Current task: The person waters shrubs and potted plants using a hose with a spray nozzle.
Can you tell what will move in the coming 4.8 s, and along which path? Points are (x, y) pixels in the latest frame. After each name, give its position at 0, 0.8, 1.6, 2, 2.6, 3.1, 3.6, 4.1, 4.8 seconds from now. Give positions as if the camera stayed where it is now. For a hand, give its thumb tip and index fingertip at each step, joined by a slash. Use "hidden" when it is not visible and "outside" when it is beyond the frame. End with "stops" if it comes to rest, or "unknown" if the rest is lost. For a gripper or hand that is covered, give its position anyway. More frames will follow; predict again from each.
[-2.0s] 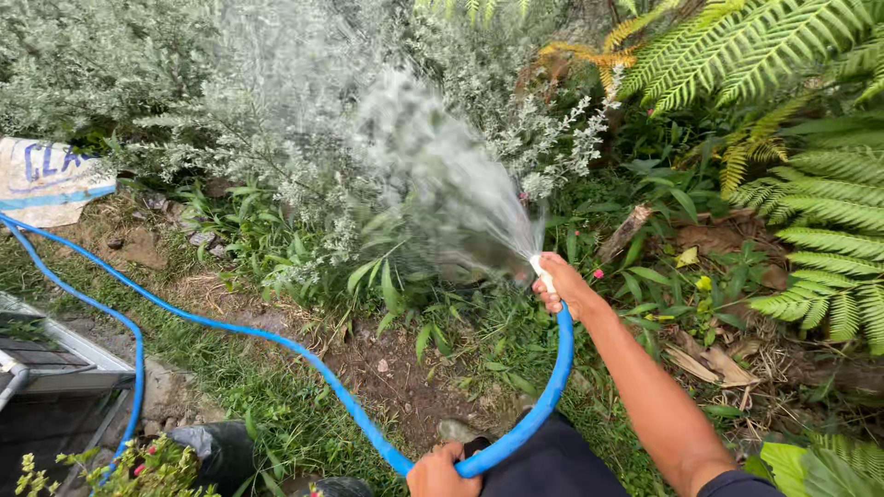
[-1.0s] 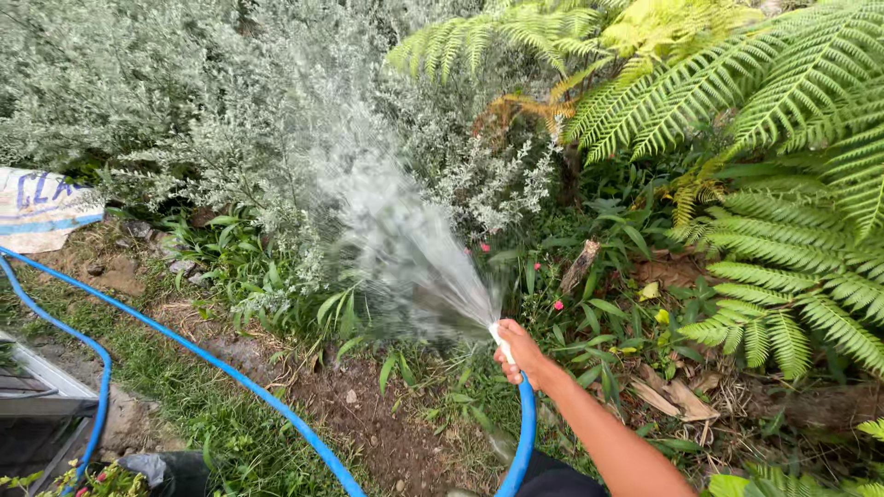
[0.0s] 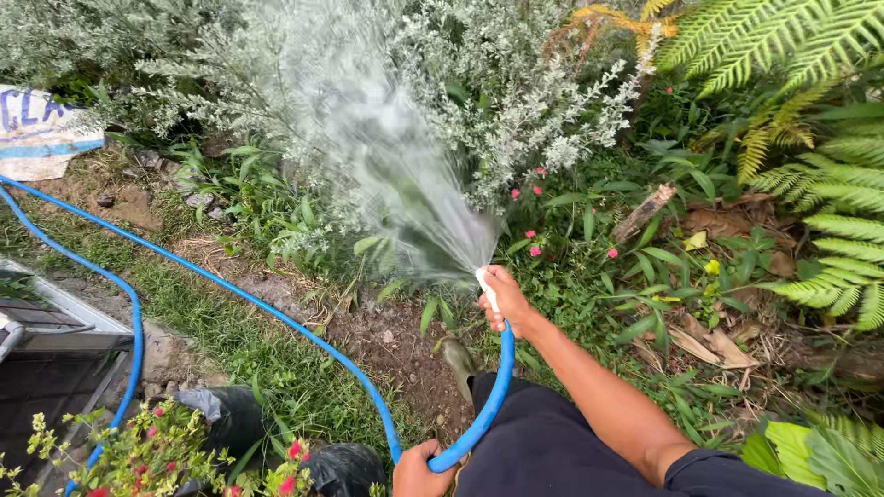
blue garden hose: (392, 442) (348, 352) (318, 315) (324, 321) (341, 349) (353, 393) (362, 479) outside outside
white pipe spray nozzle: (488, 287) (422, 221) (477, 212) (513, 251) (441, 251) (426, 293) (507, 361) (475, 388) (516, 402)
left hand: (456, 460)/(434, 469) (398, 388)/(370, 405) (370, 337)/(344, 347) (381, 350)/(352, 351) (385, 398)/(351, 403) (411, 455)/(376, 468) outside outside outside
right hand: (486, 275)/(480, 274) (420, 212)/(417, 215) (485, 200)/(480, 198) (523, 238)/(518, 236) (442, 234)/(438, 234) (423, 281)/(421, 279) (507, 347)/(503, 343) (472, 373)/(465, 366) (515, 392)/(507, 381)

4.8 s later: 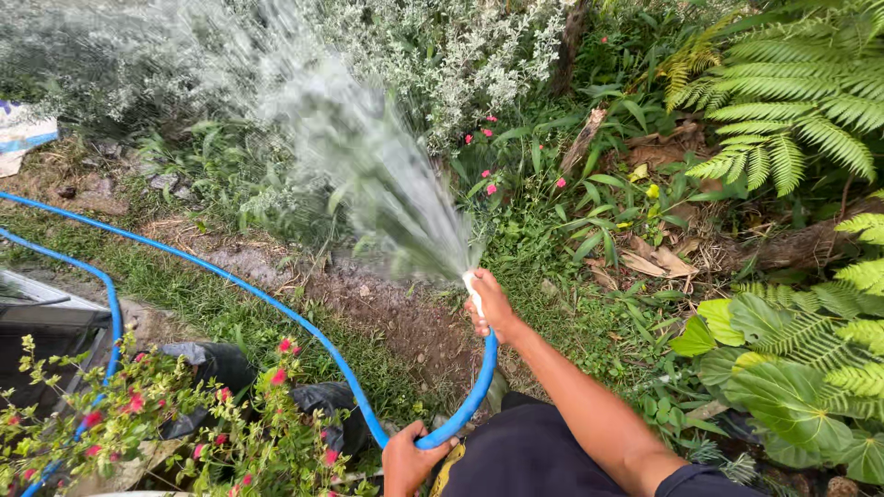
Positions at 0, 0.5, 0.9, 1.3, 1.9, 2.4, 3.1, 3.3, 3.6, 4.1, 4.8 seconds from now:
blue garden hose: (359, 395) (350, 399) (357, 396) (357, 393) (353, 410) (344, 422) (358, 356) (356, 329) (341, 305) (353, 293) (385, 282)
white pipe spray nozzle: (474, 293) (518, 314) (540, 326) (551, 311) (505, 336) (439, 319) (510, 246) (513, 222) (523, 207) (555, 221) (569, 273)
left hand: (452, 443)/(418, 449) (452, 456)/(417, 453) (456, 456)/(423, 449) (464, 449)/(429, 444) (449, 476)/(416, 478) (435, 472)/(404, 491) (446, 380)/(414, 388) (435, 346)/(405, 352) (420, 317)/(390, 320) (454, 295)/(437, 296) (582, 202)/(577, 203)
right hand: (471, 283)/(465, 278) (519, 301)/(515, 300) (546, 310)/(543, 305) (557, 299)/(553, 295) (507, 321)/(503, 320) (434, 308)/(432, 305) (512, 234)/(507, 230) (518, 210)/(515, 207) (530, 194)/(527, 192) (569, 205)/(565, 202) (578, 266)/(571, 267)

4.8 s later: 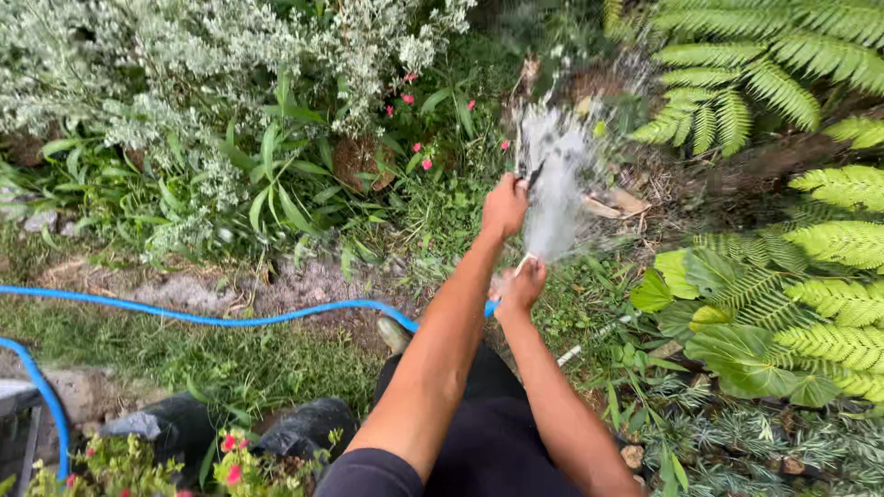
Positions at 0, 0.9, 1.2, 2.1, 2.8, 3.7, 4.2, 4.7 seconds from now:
blue garden hose: (331, 306) (456, 454) stops
white pipe spray nozzle: (522, 266) (637, 258) (448, 363) outside outside outside outside outside
black rubber strip: (532, 177) (470, 319) outside outside outside outside outside hidden
left hand: (523, 187)/(518, 184) (471, 360)/(456, 356) outside outside outside outside outside outside
right hand: (530, 258)/(523, 258) (564, 237)/(563, 241) (449, 381)/(451, 375) outside outside unknown

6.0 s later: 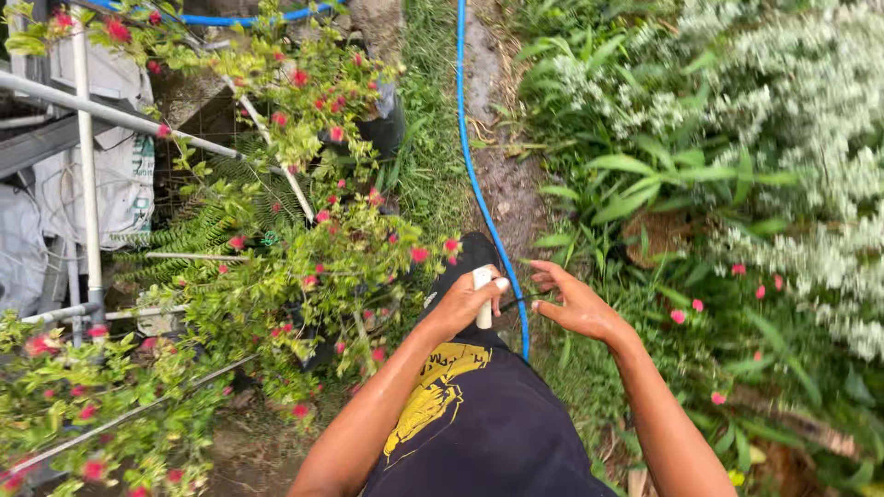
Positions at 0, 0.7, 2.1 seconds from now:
white pipe spray nozzle: (483, 297) outside outside
black rubber strip: (514, 302) outside outside
left hand: (503, 288)/(502, 291) outside outside
right hand: (534, 308)/(535, 262) outside outside

